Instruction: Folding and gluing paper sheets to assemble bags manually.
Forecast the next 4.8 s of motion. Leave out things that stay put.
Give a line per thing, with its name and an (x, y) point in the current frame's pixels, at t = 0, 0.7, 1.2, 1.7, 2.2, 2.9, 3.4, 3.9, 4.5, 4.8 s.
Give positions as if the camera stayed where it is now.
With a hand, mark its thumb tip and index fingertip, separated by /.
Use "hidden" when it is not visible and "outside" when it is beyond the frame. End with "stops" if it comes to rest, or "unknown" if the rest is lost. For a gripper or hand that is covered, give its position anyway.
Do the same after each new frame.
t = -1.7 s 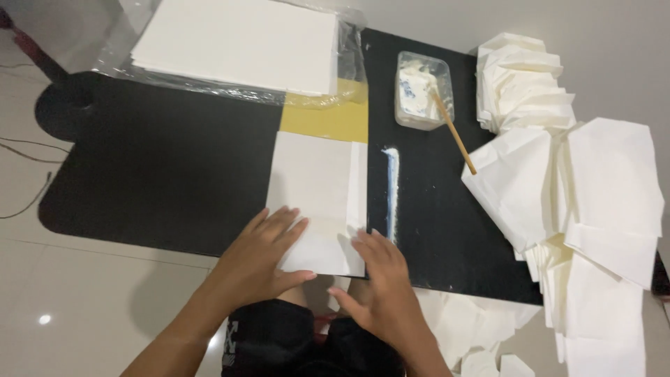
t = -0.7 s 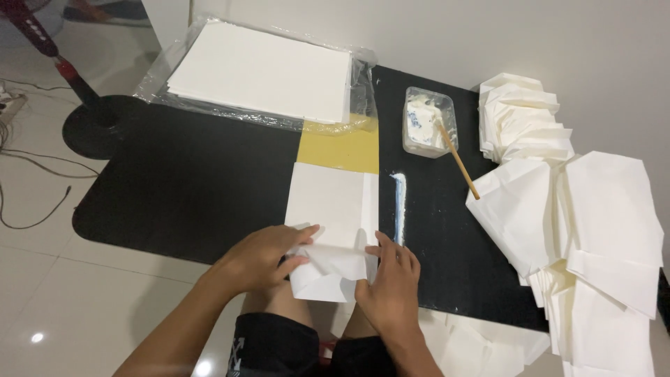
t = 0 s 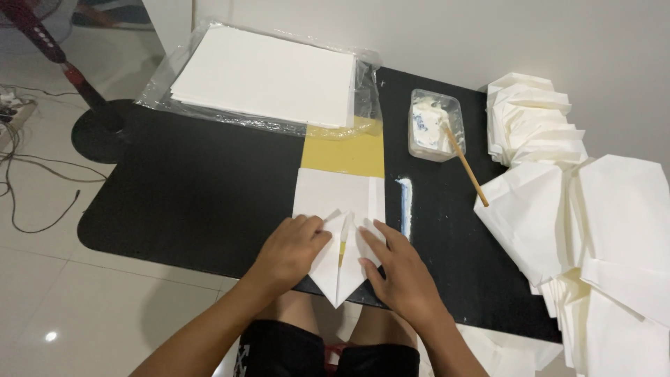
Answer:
white paper bag: (339, 228) (341, 231) (341, 230) (342, 230) (344, 229) (343, 230) (339, 231) (337, 242) (336, 240) (337, 236)
left hand: (322, 242)/(328, 235) (321, 243)/(342, 234) (322, 239)/(336, 226) (327, 237)/(336, 213) (328, 240)/(338, 215) (343, 297)/(338, 215) (331, 299)/(327, 264) (306, 318)/(326, 280) (310, 313)/(328, 283) (320, 294)/(322, 288)
right hand: (364, 264)/(362, 232) (360, 263)/(361, 221) (358, 264)/(356, 222) (354, 261)/(353, 222) (351, 259)/(352, 228) (331, 307)/(350, 223) (326, 342)/(348, 262) (348, 324)/(342, 281) (352, 319)/(340, 279) (355, 306)/(349, 291)

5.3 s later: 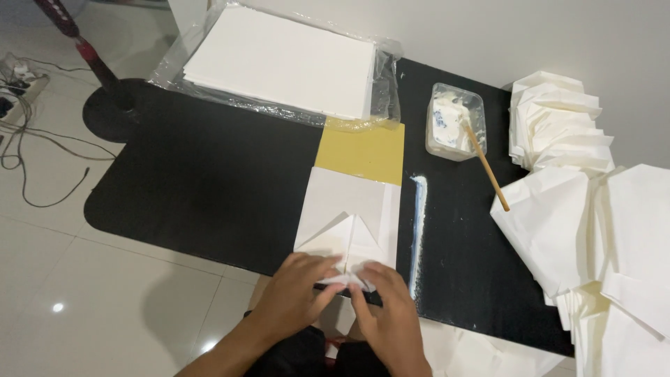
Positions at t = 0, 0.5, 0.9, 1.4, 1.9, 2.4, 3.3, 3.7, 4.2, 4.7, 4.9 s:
left hand: (341, 291)/(340, 260) (338, 273)/(340, 255) (336, 264)/(334, 239) (333, 262)/(337, 238) (337, 258)/(340, 227) (336, 260)/(352, 250) (341, 261)/(349, 231) (335, 270)/(345, 253) (336, 283)/(345, 253) (342, 263)/(346, 255) (346, 255)/(348, 239)
right hand: (353, 293)/(360, 276) (354, 279)/(363, 274) (354, 271)/(366, 244) (356, 270)/(357, 240) (355, 269)/(369, 254) (352, 269)/(361, 261) (351, 272)/(372, 266) (347, 278)/(358, 267) (351, 293)/(363, 291) (354, 268)/(372, 254) (372, 259)/(390, 237)

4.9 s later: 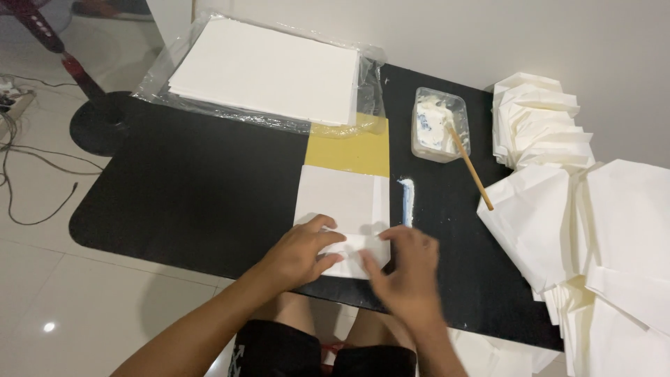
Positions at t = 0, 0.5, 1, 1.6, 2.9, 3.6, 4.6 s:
wooden glue brush: (470, 168) (475, 163) (513, 106) (528, 96) (448, 174) (454, 182) (462, 180)
left hand: (338, 257)/(340, 242) (339, 238)/(342, 231) (353, 236)/(329, 214) (348, 218)/(337, 224) (326, 227)/(316, 223) stops
right hand: (364, 260)/(381, 238) (476, 192)/(494, 185) (516, 101)/(506, 104) (524, 97)/(525, 94) (463, 179)/(454, 178) (422, 211)/(419, 203) (450, 197)/(453, 188)

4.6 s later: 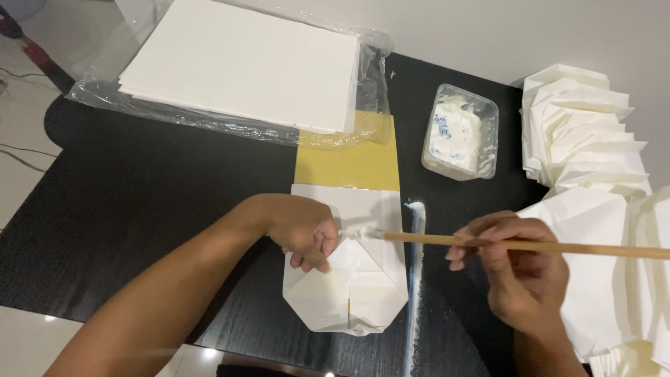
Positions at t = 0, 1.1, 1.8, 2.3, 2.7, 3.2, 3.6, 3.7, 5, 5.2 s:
white paper bag: (347, 261) (346, 260) (348, 260) (345, 256) (350, 253) (355, 247) (351, 248) (351, 244) (344, 252) (349, 253)
wooden glue brush: (518, 245) (526, 246) (522, 234) (510, 248) (537, 236) (548, 257) (438, 325) (425, 341) (428, 371) (428, 374)
left hand: (318, 272)/(308, 267) (323, 268)/(311, 263) (323, 269)/(313, 264) (321, 265)/(314, 257) (321, 263)/(319, 255) (327, 261)/(323, 253) (323, 261)/(317, 253) (323, 259)/(315, 252) (316, 272)/(310, 268) (319, 272)/(311, 266)
right hand: (487, 247)/(491, 234) (451, 256)/(465, 244) (468, 244)/(464, 224) (449, 246)/(456, 240) (475, 245)/(484, 234) (497, 252)/(507, 247) (448, 355)/(440, 339) (443, 370)/(429, 349) unknown

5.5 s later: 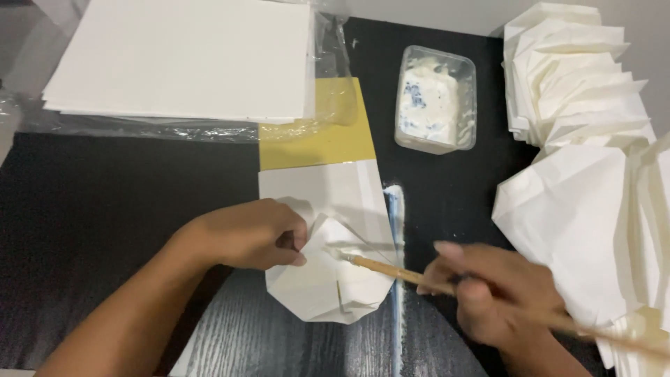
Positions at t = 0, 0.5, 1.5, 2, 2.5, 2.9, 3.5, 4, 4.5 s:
white paper bag: (328, 241) (325, 242) (286, 236) (325, 247) stops
wooden glue brush: (497, 304) (493, 265) (320, 371) (353, 356) (406, 332) (475, 301) (453, 234) (483, 242) (486, 250)
left hand: (296, 262)/(290, 255) (293, 261)/(287, 253) (247, 278)/(241, 277) (280, 270)/(282, 265) (274, 283)/(271, 277) (276, 277)/(274, 263) (279, 273)/(280, 264) stops
right hand: (462, 278)/(448, 247) (447, 242)/(435, 216) (406, 366)/outside unknown

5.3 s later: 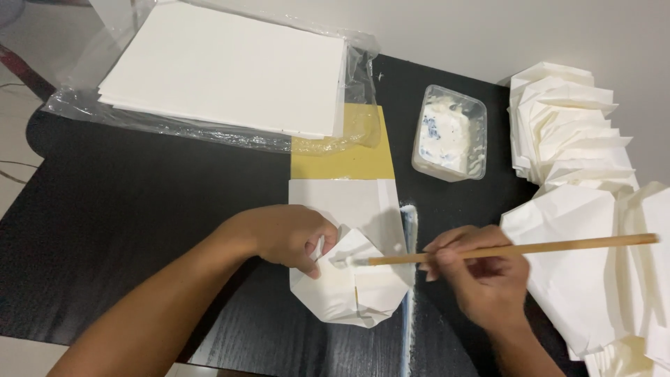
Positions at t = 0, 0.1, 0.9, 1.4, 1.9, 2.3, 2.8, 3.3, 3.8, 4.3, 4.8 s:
wooden glue brush: (502, 250) (491, 255) (521, 248) (525, 245) (540, 246) (534, 241) (539, 257) (524, 263) (540, 249) (532, 196) (491, 186)
left hand: (311, 276)/(318, 257) (310, 275)/(319, 257) (312, 274)/(317, 256) (311, 274)/(315, 255) (311, 273)/(315, 254) (311, 272)/(316, 254) (310, 274)/(314, 255) (310, 275)/(314, 255) (310, 275)/(315, 255) (321, 272)/(317, 256) (326, 274)/(344, 248)
right hand: (442, 255)/(455, 251) (431, 259)/(442, 256) (458, 245)/(471, 243) (460, 243)/(472, 239) (479, 244)/(495, 240) (475, 248)/(487, 243) (469, 249)/(487, 248) (454, 255)/(465, 250) (491, 226)/(504, 227) (514, 178)/(504, 162) (474, 178)/(476, 163)

